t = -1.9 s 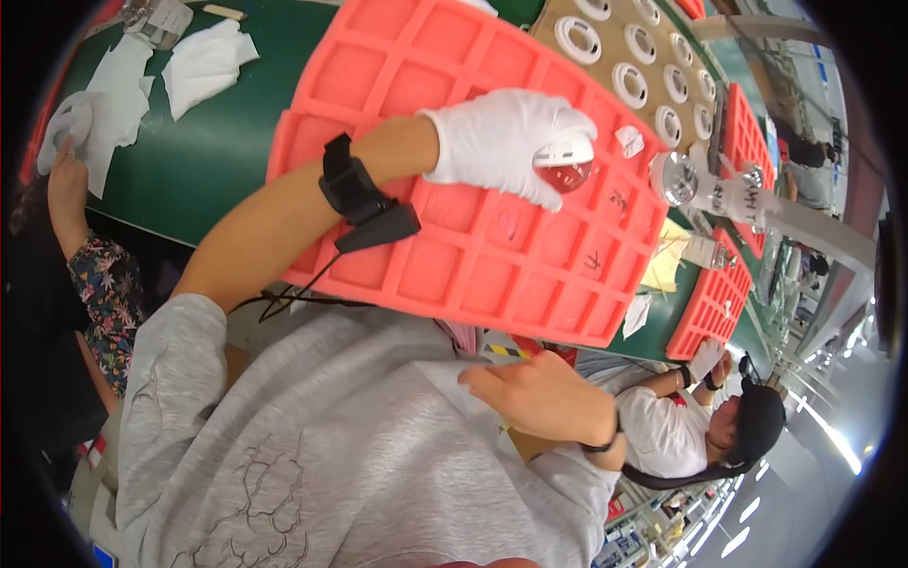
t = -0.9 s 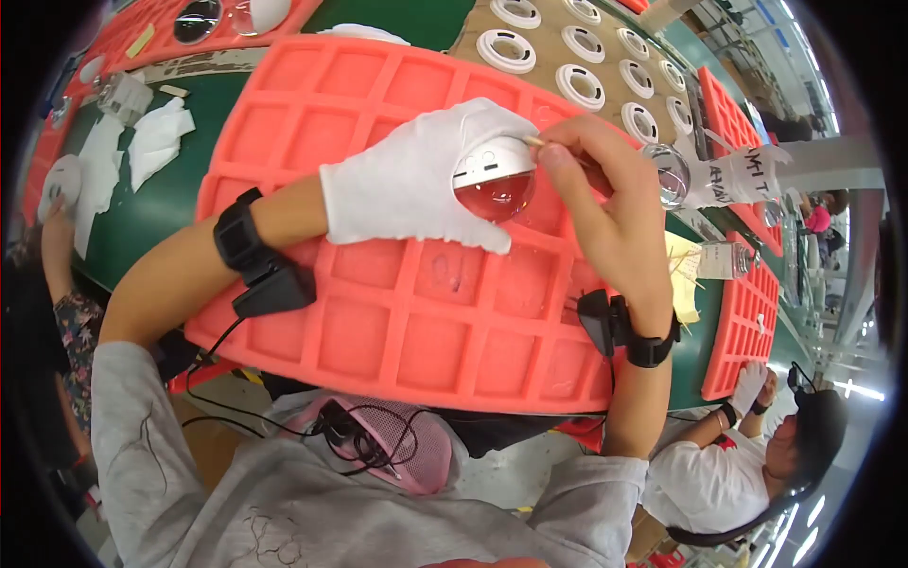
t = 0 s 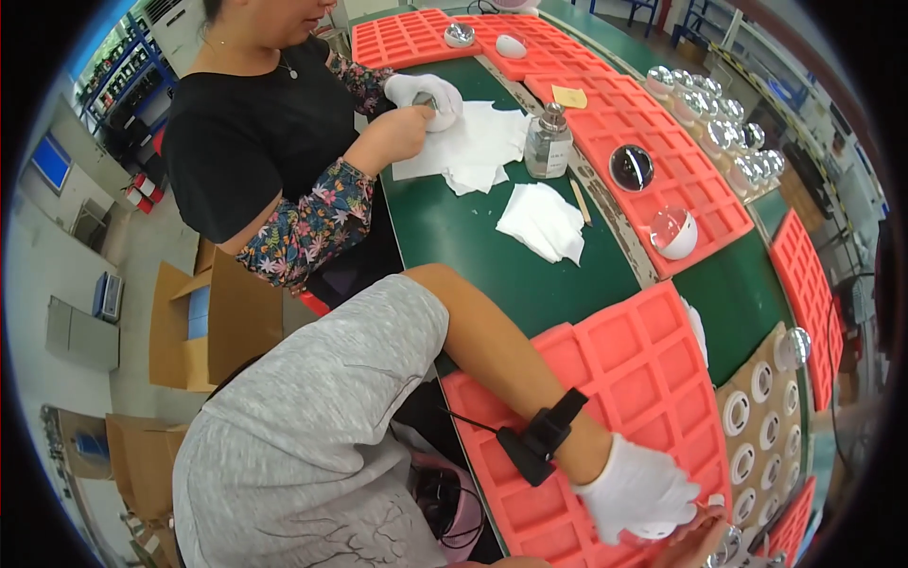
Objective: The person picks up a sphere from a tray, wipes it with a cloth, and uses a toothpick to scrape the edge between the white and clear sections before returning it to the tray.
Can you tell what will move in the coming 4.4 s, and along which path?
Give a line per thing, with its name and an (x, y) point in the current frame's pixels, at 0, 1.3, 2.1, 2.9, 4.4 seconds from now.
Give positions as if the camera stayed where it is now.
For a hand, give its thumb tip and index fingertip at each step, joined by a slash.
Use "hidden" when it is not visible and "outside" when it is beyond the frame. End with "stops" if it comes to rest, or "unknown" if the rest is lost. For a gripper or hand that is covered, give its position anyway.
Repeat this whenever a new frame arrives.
white sphere with clear dome: (654, 525) (667, 454) (678, 499) (671, 499) (664, 496)
long wooden toothpick: hidden hidden (701, 496) (728, 482) hidden
left hand: (618, 528)/(661, 515) (648, 487)/(682, 450) (673, 499)/(695, 487) (669, 499)/(682, 490) (655, 500)/(684, 488)
right hand: (715, 528)/(703, 513) (756, 445)/(739, 466) (735, 486)/(718, 501) (733, 474)/(716, 497) (724, 483)/(706, 498)

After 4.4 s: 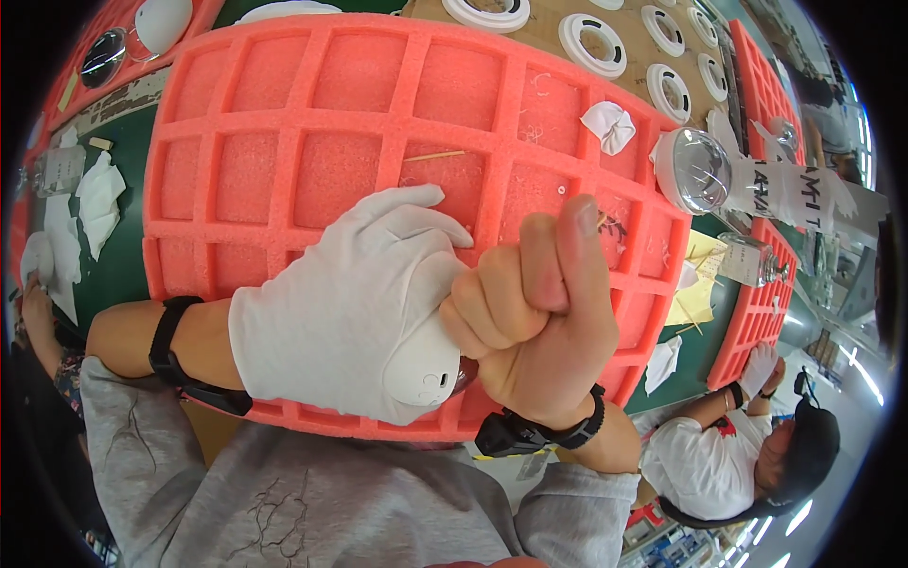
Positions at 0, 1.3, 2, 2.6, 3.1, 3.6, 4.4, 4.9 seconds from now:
white sphere with clear dome: (427, 361) (432, 401) (436, 387) (447, 384) (450, 382) hidden hidden (448, 369)
long wooden toothpick: hidden (558, 429) (523, 404) (580, 379) (518, 393) (498, 404) (480, 398) (487, 393)
left hand: (425, 369)/(475, 285) (433, 424)/(462, 353) (429, 421)/(466, 343) (427, 431)/(491, 338) (435, 428)/(496, 336) unknown
right hand: (591, 193)/(555, 302) (503, 402)/(496, 407) (502, 380)/(502, 381) (529, 393)/(544, 379) (539, 394)/(539, 399) (523, 398)/(534, 396) (505, 395)/(525, 394) (510, 396)/(530, 395)

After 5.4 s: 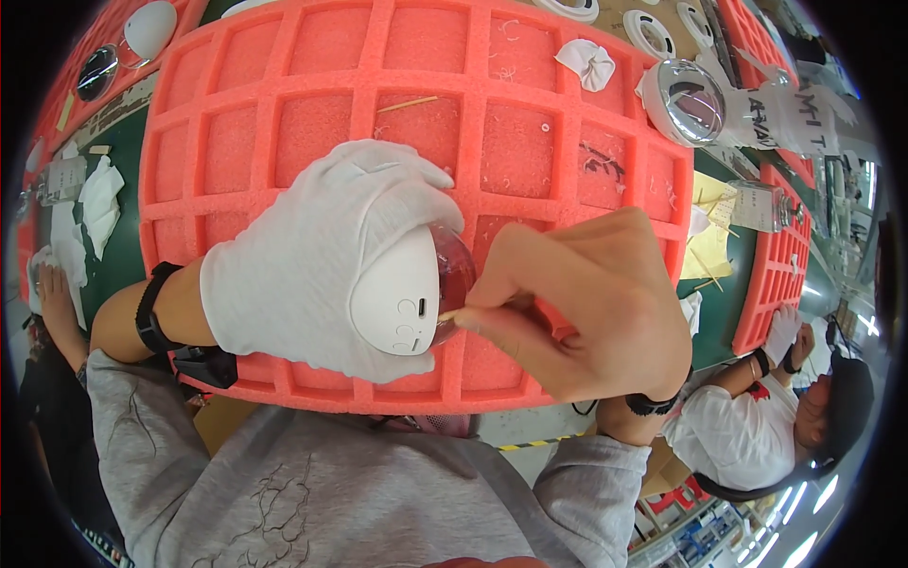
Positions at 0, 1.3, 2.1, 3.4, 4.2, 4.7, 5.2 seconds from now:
long wooden toothpick: (450, 317) (467, 281) (465, 266) (474, 314) (473, 307) (472, 303) (477, 252)
left hand: (399, 342)/(454, 224) (406, 353)/(472, 212) (429, 326)/(485, 232) (428, 346)/(479, 237) (407, 367)/(474, 223) (410, 356)/(467, 243) (424, 321)/(467, 231)
right hand: (485, 304)/(508, 301) (641, 92)/(600, 203) (626, 90)/(588, 193) (604, 90)/(574, 250) (581, 126)/(561, 272) (624, 94)/(583, 224) (642, 79)/(613, 198)

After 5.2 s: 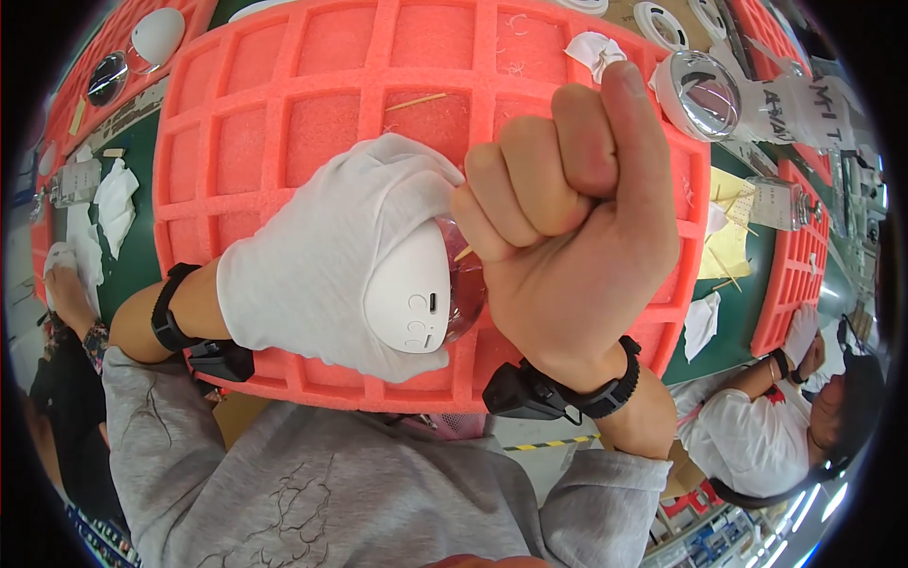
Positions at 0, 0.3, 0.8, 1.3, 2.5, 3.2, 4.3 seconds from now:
long wooden toothpick: (464, 253) (453, 281) (463, 246) (489, 281) (455, 310) hidden hidden
left hand: (425, 320)/(464, 232) (423, 314)/(457, 245) (425, 311)/(470, 219) (442, 320)/(476, 222) (426, 345)/(441, 266) (418, 367)/(477, 221) (427, 345)/(459, 235)
right hand: (630, 68)/(605, 195) (590, 61)/(567, 191) (577, 66)/(557, 161) (574, 69)/(541, 206) (673, 103)/(569, 234) (694, 168)/(546, 296) (677, 174)/(546, 284)

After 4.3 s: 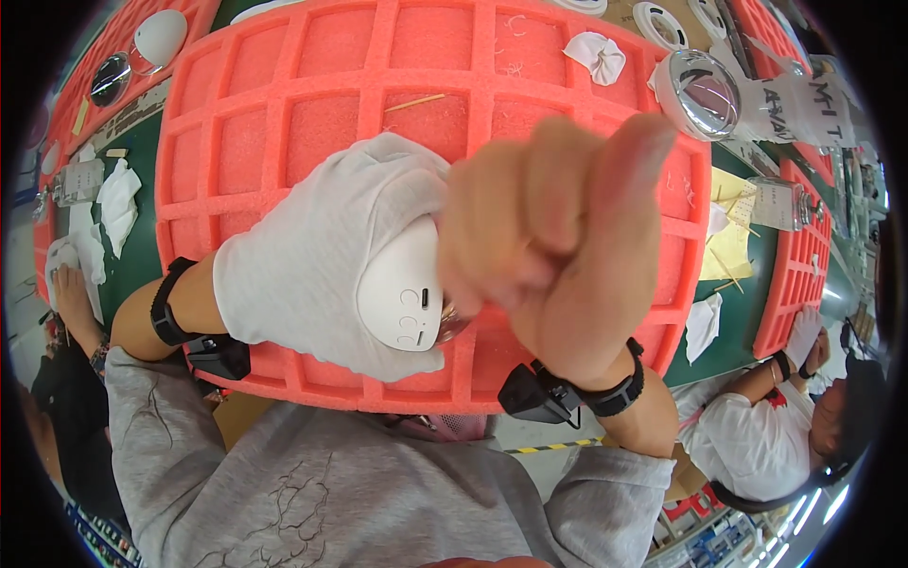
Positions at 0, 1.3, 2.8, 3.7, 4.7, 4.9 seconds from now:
white sphere with clear dome: (409, 288) (160, 339) (181, 291) hidden hidden outside
left hand: (425, 346)/(457, 232) (133, 432)/(241, 189) unknown
right hand: (684, 161)/(545, 281) (382, 231)/(283, 12) (222, 413)/(268, 109) unknown

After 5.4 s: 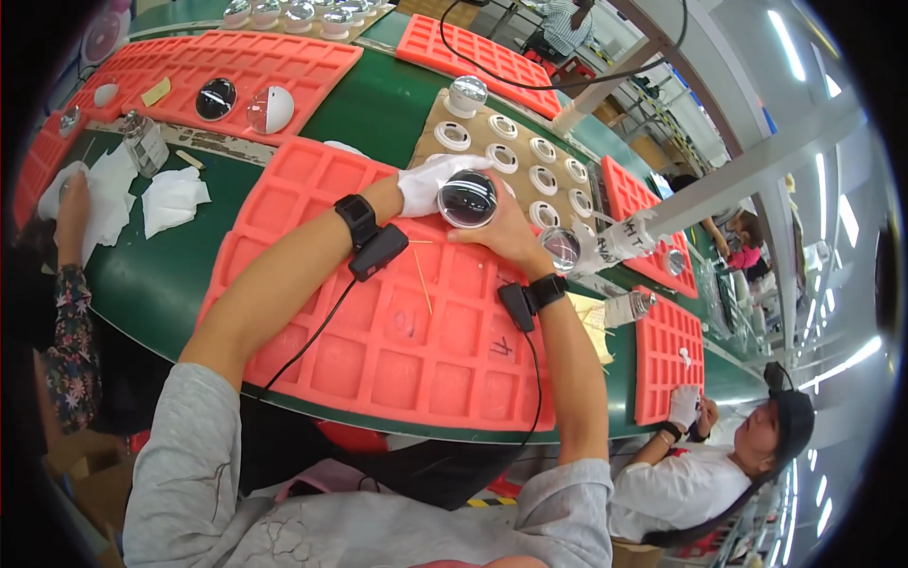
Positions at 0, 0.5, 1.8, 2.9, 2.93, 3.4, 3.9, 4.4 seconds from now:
white sphere with clear dome: (467, 199) (468, 205) (463, 213) (461, 214) (460, 213) (463, 216) (463, 217) (468, 210)
left hand: (483, 162)/(494, 172) (481, 176)/(493, 181) (470, 193)/(488, 187) (465, 195)/(482, 186) (464, 195)/(481, 187) (477, 198)/(493, 188) (475, 190)/(491, 180) (474, 186)/(488, 173)
right hand: (444, 241)/(468, 170) (445, 238)/(468, 174) (445, 245)/(466, 187) stops

